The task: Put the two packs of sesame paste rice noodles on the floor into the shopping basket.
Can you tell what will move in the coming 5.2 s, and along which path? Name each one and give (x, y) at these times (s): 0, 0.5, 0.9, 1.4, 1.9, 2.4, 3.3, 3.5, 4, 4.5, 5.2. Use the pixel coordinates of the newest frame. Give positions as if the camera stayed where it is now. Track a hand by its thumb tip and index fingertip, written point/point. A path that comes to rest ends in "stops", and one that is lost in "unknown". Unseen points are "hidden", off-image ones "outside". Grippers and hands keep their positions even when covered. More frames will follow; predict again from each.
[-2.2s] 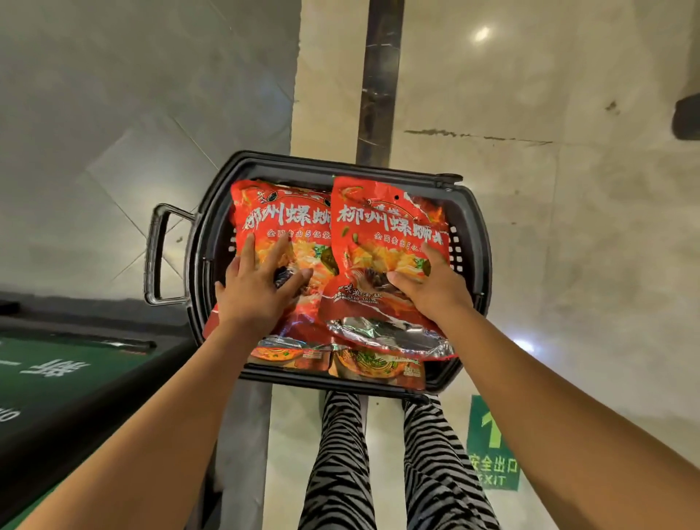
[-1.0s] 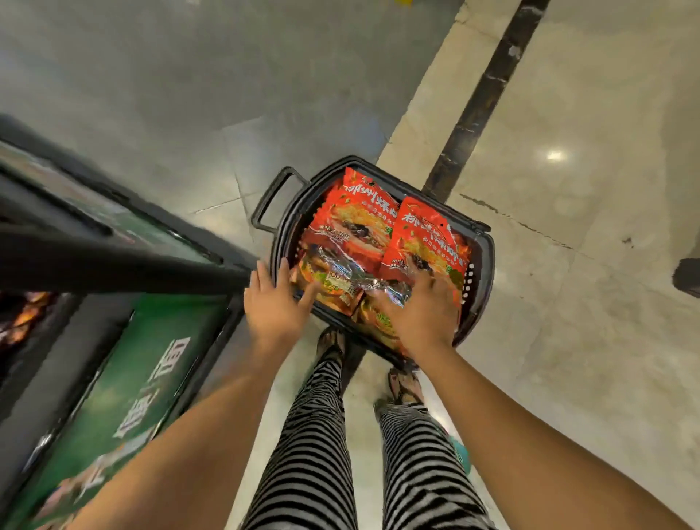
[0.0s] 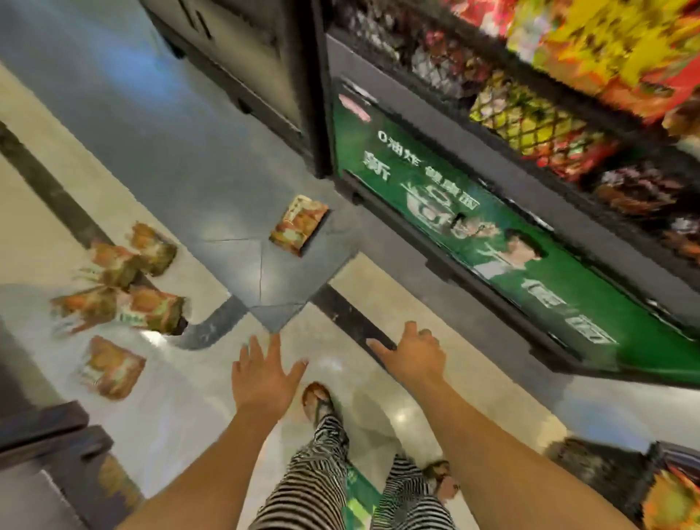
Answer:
orange sesame rice noodle pack: (299, 224) (299, 224) (299, 224) (305, 226) (259, 209) (214, 213) (243, 206) (252, 205) (254, 178) (320, 274) outside
orange sesame rice noodle pack: (152, 248) (152, 248) (152, 248) (152, 248) (152, 248) (146, 247) (186, 218) (189, 208) (181, 176) (251, 203) (480, 421)
left hand: (303, 355)/(273, 330) (204, 288)/(168, 281) (201, 215)/(172, 220) (231, 231)/(211, 227) (210, 220)/(189, 213) (149, 247)/(143, 268) (189, 221)/(191, 225) (191, 208)/(194, 216) (177, 179)/(181, 181) (228, 208)/(244, 219) (467, 455)/(461, 430)
right hand: (371, 338)/(405, 333) (277, 253)/(317, 249) (261, 200)/(296, 207) (297, 225)/(317, 240) (247, 213)/(255, 210) (204, 221)/(211, 215) (233, 205)/(238, 206) (245, 201)/(246, 204) (243, 170)/(252, 179) (311, 265)/(321, 277) outside

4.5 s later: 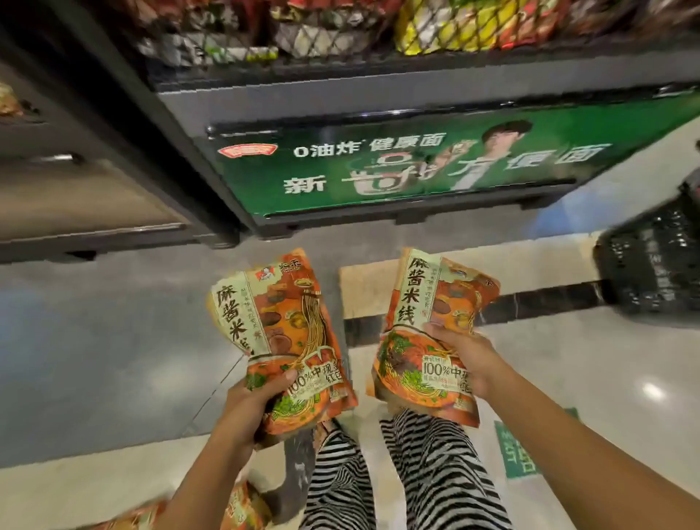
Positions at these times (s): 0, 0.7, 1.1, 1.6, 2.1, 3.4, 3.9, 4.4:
orange sesame rice noodle pack: (432, 333) outside outside outside outside outside outside outside
orange sesame rice noodle pack: (284, 344) (656, 297) outside outside outside outside stops
left hand: (304, 386)/(295, 368) outside/(654, 320) outside outside outside outside outside (655, 196)/(585, 191)
right hand: (420, 335)/(421, 332) outside outside outside outside outside outside outside

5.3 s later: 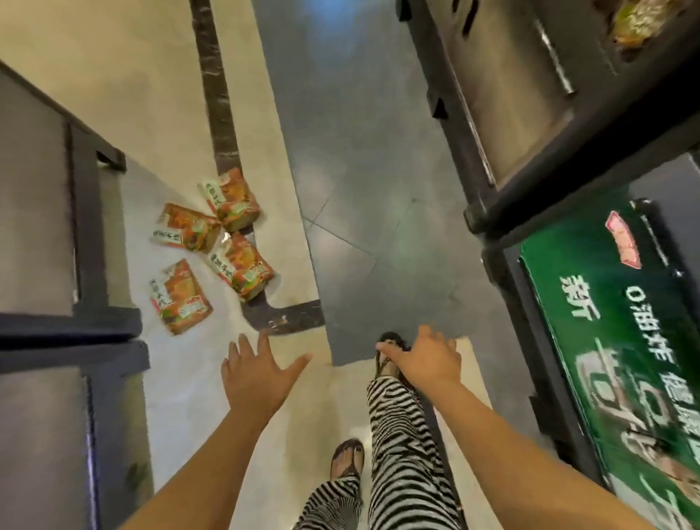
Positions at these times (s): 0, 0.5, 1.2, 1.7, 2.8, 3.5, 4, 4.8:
orange sesame rice noodle pack: (187, 227) (187, 227) (181, 220) (184, 230) (198, 236) (182, 281) (311, 521) outside
orange sesame rice noodle pack: (231, 199) (231, 199) (225, 194) (227, 200) (237, 195) (188, 192) (227, 434) outside
left hand: (306, 348)/(259, 326) (245, 236)/(207, 256) (200, 218)/(180, 244) (196, 216)/(189, 243) (212, 233)/(211, 244) (196, 259)/(212, 283) (316, 480)/(327, 489) outside
right hand: (379, 340)/(422, 330) (309, 212)/(350, 208) (228, 196)/(252, 192) (223, 206)/(240, 195) (239, 202)/(245, 202) (200, 198)/(211, 200) (243, 430)/(237, 425) outside

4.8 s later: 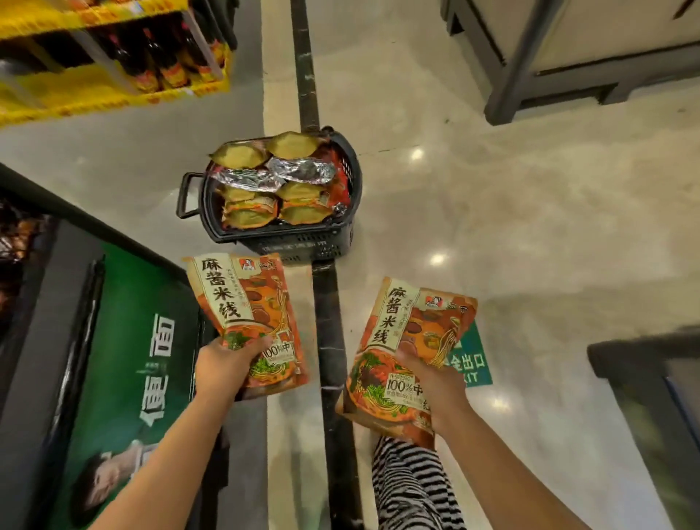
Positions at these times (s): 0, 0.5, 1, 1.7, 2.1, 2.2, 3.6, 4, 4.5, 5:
orange sesame rice noodle pack: (247, 322) (185, 223) (198, 194) (199, 187) (196, 181) (196, 182) (192, 198) stops
orange sesame rice noodle pack: (407, 358) (357, 230) (332, 192) (355, 161) (354, 161) (355, 163) (352, 170) stops
left hand: (273, 336)/(249, 342) (199, 220)/(183, 232) (202, 186)/(189, 195) (178, 170)/(190, 187) (188, 168)/(190, 187) (192, 167)/(190, 189) (334, 221)/(319, 211) (467, 386)/(464, 345) outside outside
right hand: (392, 360)/(403, 355) (341, 223)/(357, 230) (320, 187)/(332, 190) (338, 163)/(352, 166) (339, 167)/(352, 173) (341, 169)/(354, 175) (387, 253)/(404, 290) (479, 481)/outside outside outside

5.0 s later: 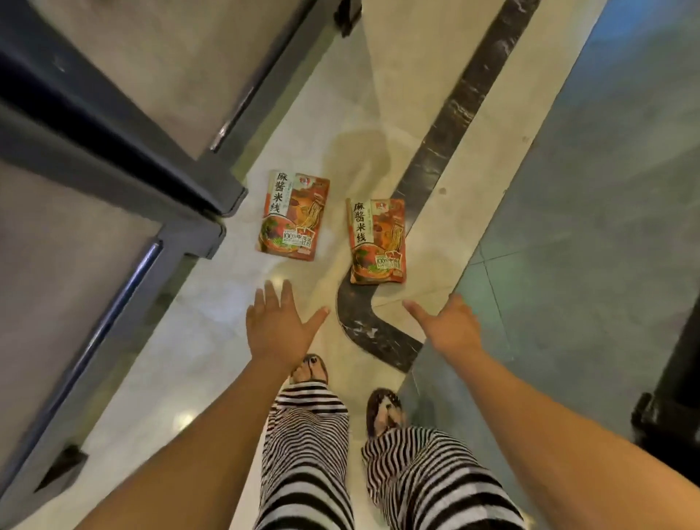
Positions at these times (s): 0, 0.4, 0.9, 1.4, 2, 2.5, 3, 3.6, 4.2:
orange sesame rice noodle pack: (293, 214) (291, 215) (294, 223) (275, 267) (233, 427) outside outside outside outside
orange sesame rice noodle pack: (376, 240) (376, 241) (375, 246) (393, 259) (370, 357) outside outside outside outside
left hand: (324, 303)/(282, 276) (302, 234)/(259, 223) (308, 227)/(293, 234) (276, 263)/(271, 270) (222, 496)/(221, 478) outside outside outside outside
right hand: (405, 299)/(449, 298) (368, 242)/(401, 248) (360, 240)/(379, 244) (376, 256)/(387, 255) (341, 392)/(359, 372) outside outside outside outside

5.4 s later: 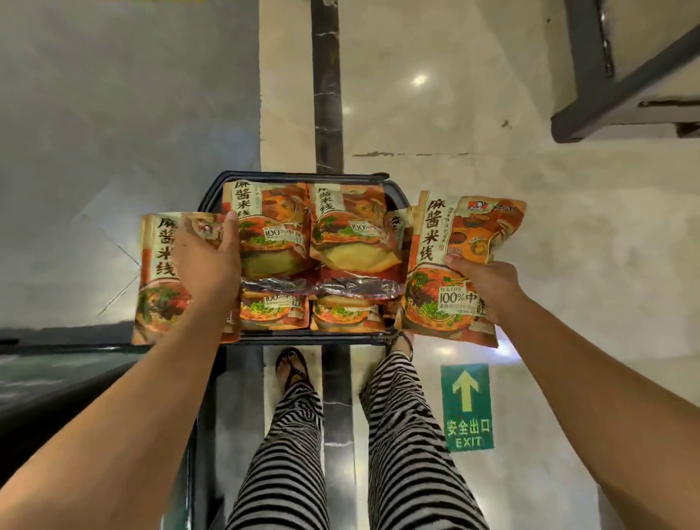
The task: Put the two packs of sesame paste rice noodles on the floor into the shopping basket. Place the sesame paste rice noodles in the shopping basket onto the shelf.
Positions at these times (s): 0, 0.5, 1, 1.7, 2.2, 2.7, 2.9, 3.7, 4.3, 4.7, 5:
black shopping basket: (306, 258) (306, 258) (306, 258) (307, 270) (305, 261) (312, 259) (314, 258) (333, 317) (366, 469) outside outside
red snail rice noodle pack: (276, 285) (276, 285) (276, 285) (264, 288) (262, 287) (259, 288) (264, 293) (289, 413) outside outside outside
red snail rice noodle pack: (359, 286) (359, 286) (359, 286) (356, 295) (357, 291) (361, 289) (363, 291) (402, 359) outside outside outside
orange sesame rice noodle pack: (352, 227) (352, 227) (352, 227) (354, 233) (352, 232) (356, 232) (356, 234) (372, 298) outside outside outside
orange sesame rice noodle pack: (268, 227) (268, 227) (268, 227) (260, 233) (256, 231) (252, 231) (254, 237) (254, 353) outside outside outside
orange sesame rice noodle pack: (400, 232) (400, 232) (400, 232) (425, 313) (421, 313) (410, 312) (412, 311) (462, 365) outside outside outside
orange sesame rice noodle pack: (184, 278) (187, 278) (186, 278) (188, 282) (188, 283) (184, 284) (192, 290) (206, 450) outside outside outside
orange sesame rice noodle pack: (459, 269) (432, 246) (439, 246) (441, 250) (433, 247) (416, 246) (415, 245) (424, 273) (437, 514) outside outside
left hand: (230, 206)/(187, 219) (254, 249)/(215, 274) (255, 310)/(238, 346) (314, 318)/(293, 346) (298, 328)/(279, 345) (291, 330)/(271, 344) (300, 331)/(276, 344) (354, 443)/(330, 458) outside outside outside
right hand: (441, 260)/(456, 262) (417, 230)/(434, 241) (409, 169)/(444, 174) (339, 194)/(314, 167) (320, 191)/(294, 169) (313, 192)/(288, 169) (314, 196)/(286, 171) (313, 273)/(278, 264) outside outside outside

